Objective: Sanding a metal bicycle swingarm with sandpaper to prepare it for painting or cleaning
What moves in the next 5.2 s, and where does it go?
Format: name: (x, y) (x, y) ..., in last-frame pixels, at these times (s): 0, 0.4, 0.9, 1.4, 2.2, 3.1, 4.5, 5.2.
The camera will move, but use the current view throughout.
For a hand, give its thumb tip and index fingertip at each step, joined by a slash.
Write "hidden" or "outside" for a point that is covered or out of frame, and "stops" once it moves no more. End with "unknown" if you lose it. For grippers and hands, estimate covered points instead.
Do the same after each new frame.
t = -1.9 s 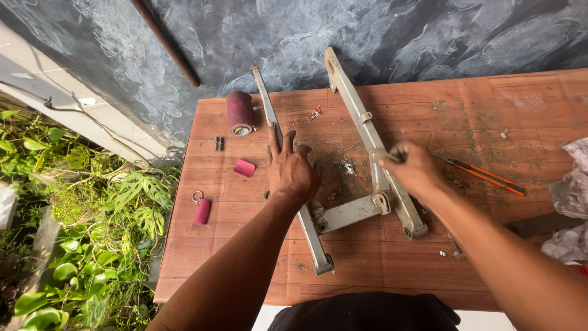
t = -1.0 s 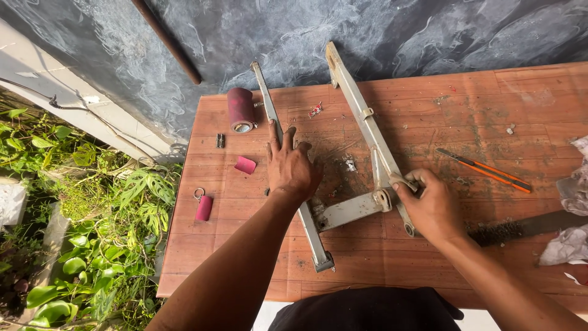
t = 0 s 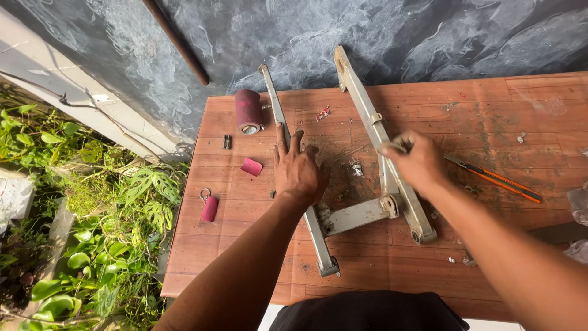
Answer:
beige sandpaper piece: (393, 147) (407, 173) (388, 129) (409, 202) (384, 140) (400, 152) (397, 150) (406, 165)
left hand: (325, 164)/(316, 152) (326, 164)/(317, 151) (325, 163)/(317, 153) (324, 165)/(316, 153) (325, 162)/(316, 153) (334, 169)/(320, 146) (363, 213)/(348, 181) (366, 209)/(348, 182)
right hand: (385, 151)/(393, 147) (396, 177)/(405, 176) (383, 136)/(391, 132) (406, 208)/(416, 204) (378, 149)/(385, 140) (389, 157)/(400, 155) (387, 156)/(395, 155) (396, 174)/(406, 173)

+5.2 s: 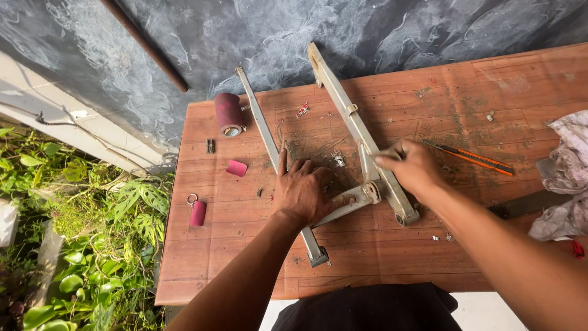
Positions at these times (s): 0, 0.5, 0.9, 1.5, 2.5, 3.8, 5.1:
beige sandpaper piece: (386, 154) (383, 136) (380, 124) (363, 120) (369, 130) (362, 114) (368, 120)
right hand: (377, 163)/(386, 161) (371, 141)/(384, 140) (381, 127)/(380, 122) (361, 138)/(359, 124) (364, 158)/(370, 131) (354, 143)/(362, 117) (375, 138)/(368, 122)

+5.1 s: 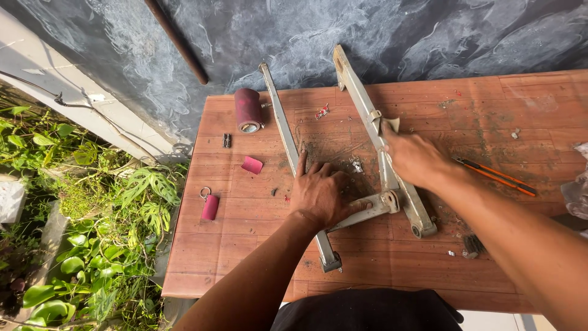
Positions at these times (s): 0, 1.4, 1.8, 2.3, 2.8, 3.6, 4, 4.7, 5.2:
silver metal swingarm: (350, 172) (352, 171) (347, 171) (343, 185) (334, 178) (333, 148) (344, 130) (351, 147) (347, 142)
beige sandpaper piece: (390, 126) (389, 125) (396, 144) (405, 168) (399, 184) (423, 132) (405, 147) hidden hidden
left hand: (369, 204)/(346, 182) (324, 173)/(298, 138) (317, 170)/(283, 147) (305, 169)/(294, 140) (308, 144)/(306, 116) (314, 117)/(342, 81) (321, 103)/(356, 81) (349, 159)/(342, 115) (347, 151)/(332, 113)
right hand: (395, 145)/(389, 128) (379, 147)/(385, 131) (375, 146)/(381, 133) (386, 178)/(397, 168) (380, 192)/(398, 182) (436, 145)/(422, 133) (414, 159)/(404, 150) (429, 170)/(443, 146) (426, 164)/(445, 144)

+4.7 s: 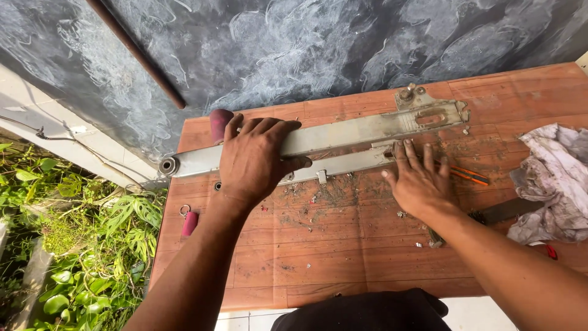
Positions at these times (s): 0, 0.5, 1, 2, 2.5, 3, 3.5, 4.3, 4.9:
silver metal swingarm: (308, 152) (305, 148) (301, 139) (295, 135) (295, 135) (297, 132) stops
left hand: (307, 163)/(296, 124) (305, 156)/(289, 123) (304, 139)/(285, 111) (301, 132)/(279, 107) (301, 132)/(279, 107) (300, 130)/(279, 105) (299, 128)/(278, 105) (298, 128)/(276, 104) (303, 126)/(298, 89)
right hand: (390, 169)/(400, 146) (386, 163)/(403, 144) (377, 160)/(396, 140) (344, 170)/(361, 147) (341, 171)/(356, 149) (345, 171)/(358, 148) (342, 172)/(351, 153) (368, 158)/(387, 141) (357, 165)/(369, 141)

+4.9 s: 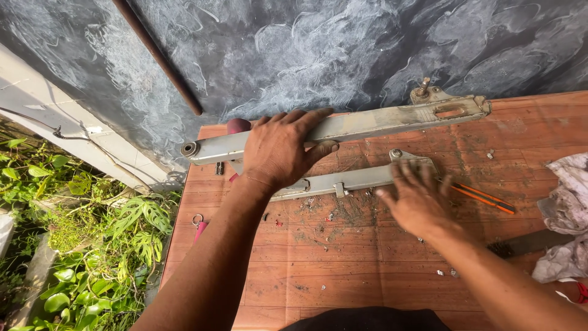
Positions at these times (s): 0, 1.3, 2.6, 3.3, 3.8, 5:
silver metal swingarm: (325, 149) (330, 158) (325, 157) (334, 173) (333, 178) (332, 172)
left hand: (335, 146)/(330, 109) (400, 148)/(423, 131) (306, 158)/(293, 120) (317, 169)/(289, 152) (293, 181)/(274, 153) (289, 170)/(259, 144)
right hand: (381, 185)/(393, 162) (364, 194)/(369, 171) (391, 184)/(405, 165) (366, 186)/(381, 166) (372, 187)/(392, 168) (363, 191)/(380, 164)

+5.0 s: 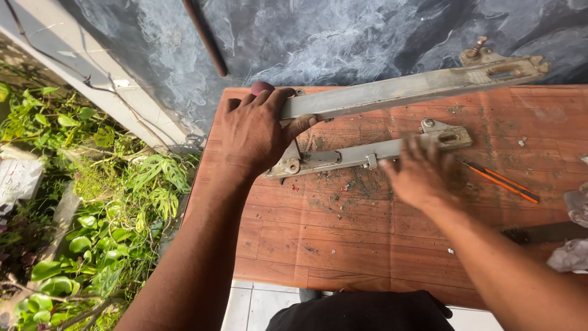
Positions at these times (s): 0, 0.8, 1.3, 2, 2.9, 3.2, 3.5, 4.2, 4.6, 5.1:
silver metal swingarm: (358, 124) (353, 110) (352, 109) (350, 109) stops
beige sandpaper piece: hidden (466, 132) (468, 126) (431, 130) (460, 120) (388, 136) (468, 115) (414, 127) (462, 123) (463, 122)
left hand: (316, 116)/(286, 91) (313, 90)/(287, 77) (311, 89)/(285, 72) (309, 92)/(288, 71) (303, 88)/(283, 66) (304, 88)/(284, 67) (302, 88)/(282, 63) (303, 90)/(285, 64) (303, 95)/(283, 70) (306, 94)/(282, 69)
right hand: (383, 156)/(403, 132) (436, 154)/(458, 125) (436, 151)/(457, 124) (408, 169)/(419, 123) (444, 161)/(451, 120) (384, 172)/(380, 142) (444, 152)/(459, 110) (392, 167)/(402, 120) (437, 160)/(453, 119) (432, 156)/(457, 121)

